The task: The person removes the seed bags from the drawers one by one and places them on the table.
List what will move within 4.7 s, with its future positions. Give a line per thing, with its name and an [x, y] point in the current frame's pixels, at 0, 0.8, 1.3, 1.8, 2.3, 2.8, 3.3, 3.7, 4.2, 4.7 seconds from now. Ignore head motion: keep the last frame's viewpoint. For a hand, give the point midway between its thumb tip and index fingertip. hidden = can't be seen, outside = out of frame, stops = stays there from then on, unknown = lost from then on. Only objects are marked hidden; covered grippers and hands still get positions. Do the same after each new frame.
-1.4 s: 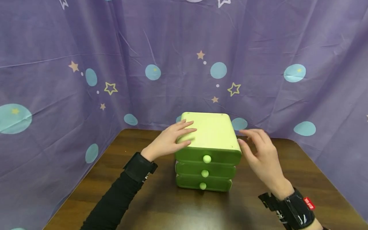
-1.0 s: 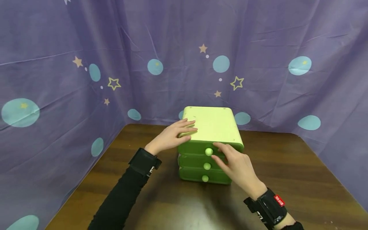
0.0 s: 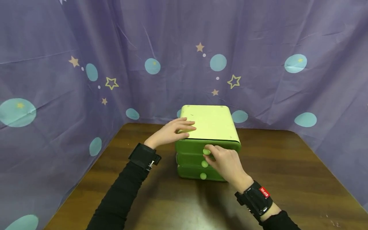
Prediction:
green plastic drawer with round knob: [208, 148] [210, 164] [211, 175] [211, 176] [210, 175] [208, 172] stops
right hand: [209, 154] [212, 186] [214, 209] [209, 223] [211, 219] [223, 164] [219, 158] [221, 153] [215, 153] [216, 152]

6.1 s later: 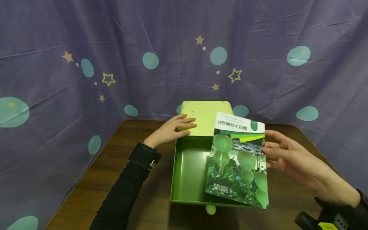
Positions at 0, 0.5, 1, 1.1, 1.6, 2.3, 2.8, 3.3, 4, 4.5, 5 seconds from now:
green plastic drawer with round knob: [201, 172] [201, 172] [201, 172] [201, 172] [201, 172] [201, 172] [201, 172] [201, 172] [213, 172] [215, 163] [211, 145]
green vegetable seed bag: [238, 160] [257, 166] [266, 168] [267, 169] [263, 178] [269, 176] stops

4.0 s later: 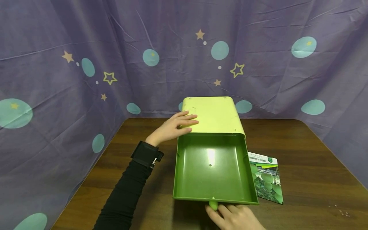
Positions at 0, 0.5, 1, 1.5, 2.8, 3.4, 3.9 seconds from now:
green plastic drawer with round knob: [214, 170] [215, 161] [212, 142] stops
green plastic drawer with round knob: hidden hidden [204, 154] [204, 154] [213, 172] [215, 181] [214, 183]
right hand: [212, 218] [217, 189] [215, 154] [213, 152] [214, 194] [214, 221] outside

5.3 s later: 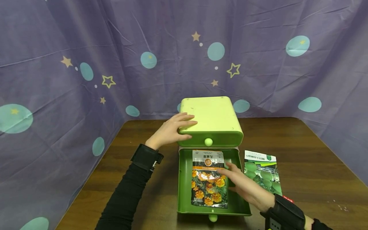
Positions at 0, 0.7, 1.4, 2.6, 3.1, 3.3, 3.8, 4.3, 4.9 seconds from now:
orange marigold seed bag: [209, 178] [200, 180] [202, 176] [229, 192] [255, 176] [268, 165] [274, 159] [261, 165] [259, 166]
right hand: [225, 166] [215, 169] [219, 168] [245, 175] [274, 160] [288, 152] [291, 151] [277, 158] [275, 160]

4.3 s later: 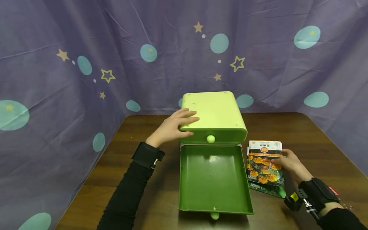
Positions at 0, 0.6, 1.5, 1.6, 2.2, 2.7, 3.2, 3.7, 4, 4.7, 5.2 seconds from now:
green plastic drawer with round knob: [214, 180] [214, 180] [214, 180] [214, 180] [214, 179] [213, 175] [212, 160] [210, 151] stops
green plastic drawer with round knob: hidden hidden hidden hidden hidden hidden hidden [207, 163] [207, 163] [210, 166] [212, 179]
right hand: [282, 156] [279, 158] outside outside [222, 228] [217, 213] [211, 171] [211, 160] [210, 168] [210, 173] [214, 200]

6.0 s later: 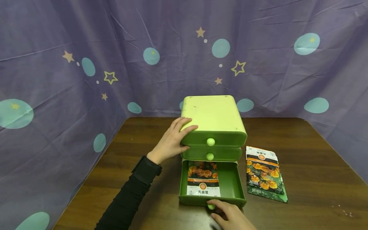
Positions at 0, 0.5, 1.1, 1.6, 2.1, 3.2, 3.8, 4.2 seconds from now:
green plastic drawer with round knob: [212, 185] [212, 190] [211, 195] stops
orange marigold seed bag: [204, 178] [204, 178] [204, 178] [204, 178] [200, 186] [203, 183] [219, 197] [233, 202]
left hand: [197, 138] [197, 138] [202, 130] stops
right hand: [211, 212] [214, 223] [218, 171] [218, 169] [216, 171] [222, 172] [233, 181] [248, 179]

